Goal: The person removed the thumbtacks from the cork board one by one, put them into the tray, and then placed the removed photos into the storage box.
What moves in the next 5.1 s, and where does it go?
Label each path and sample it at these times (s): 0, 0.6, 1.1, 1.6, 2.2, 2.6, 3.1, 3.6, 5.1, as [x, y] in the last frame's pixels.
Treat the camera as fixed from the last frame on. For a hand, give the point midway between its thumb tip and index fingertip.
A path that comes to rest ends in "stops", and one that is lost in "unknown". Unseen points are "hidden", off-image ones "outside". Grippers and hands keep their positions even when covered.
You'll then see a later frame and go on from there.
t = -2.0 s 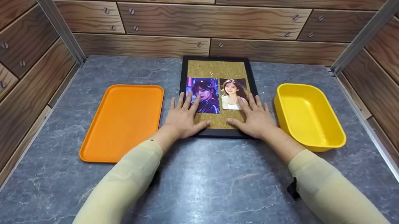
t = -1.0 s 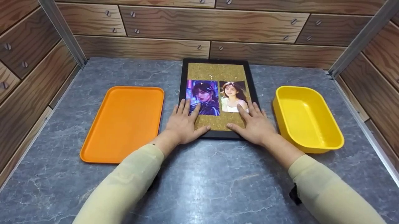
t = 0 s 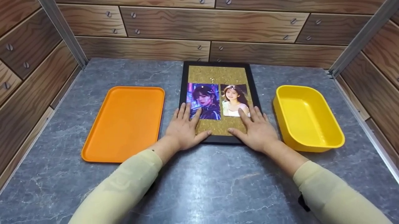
black-framed cork board with photos: [218, 101] [218, 104] [218, 107] [219, 110] [220, 115] [220, 118] [221, 120] [222, 122] [222, 124]
small silver thumbtack: [203, 87] [202, 90] [202, 92] [202, 95] [203, 99] [203, 102] [204, 104] [204, 106] [204, 107]

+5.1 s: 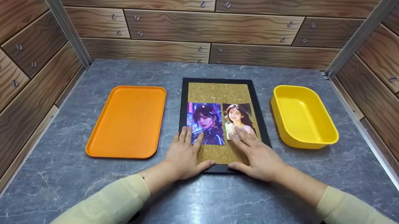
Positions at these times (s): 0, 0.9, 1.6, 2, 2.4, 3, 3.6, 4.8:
right hand: [235, 151] [224, 156] stops

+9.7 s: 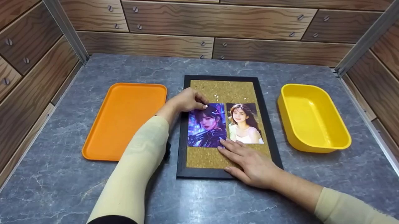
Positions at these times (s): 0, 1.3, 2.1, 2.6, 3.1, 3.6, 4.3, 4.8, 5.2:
small silver thumbtack: [207, 106] [207, 106] [207, 106] [207, 106] [206, 106] [206, 106] [208, 102] [206, 96] [202, 93]
left hand: [213, 109] [214, 109] [213, 110] [212, 110] [212, 111] [212, 110] [214, 105] [211, 99] [207, 97]

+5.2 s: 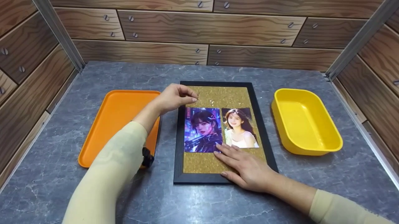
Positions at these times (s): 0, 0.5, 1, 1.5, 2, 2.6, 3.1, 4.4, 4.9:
small silver thumbtack: [198, 99] [189, 97] [177, 94] [170, 94] [165, 96] [154, 101] [149, 103] [149, 111] [150, 113]
left hand: [203, 103] [194, 100] [183, 98] [175, 98] [171, 100] [161, 104] [157, 106] [157, 114] [157, 116]

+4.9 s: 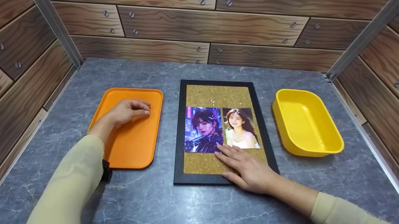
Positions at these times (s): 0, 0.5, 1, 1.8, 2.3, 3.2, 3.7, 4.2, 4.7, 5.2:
left hand: [157, 115] [158, 116] [158, 117] [158, 117] [159, 115] [165, 108] [183, 106] [195, 107] [199, 110] [200, 112]

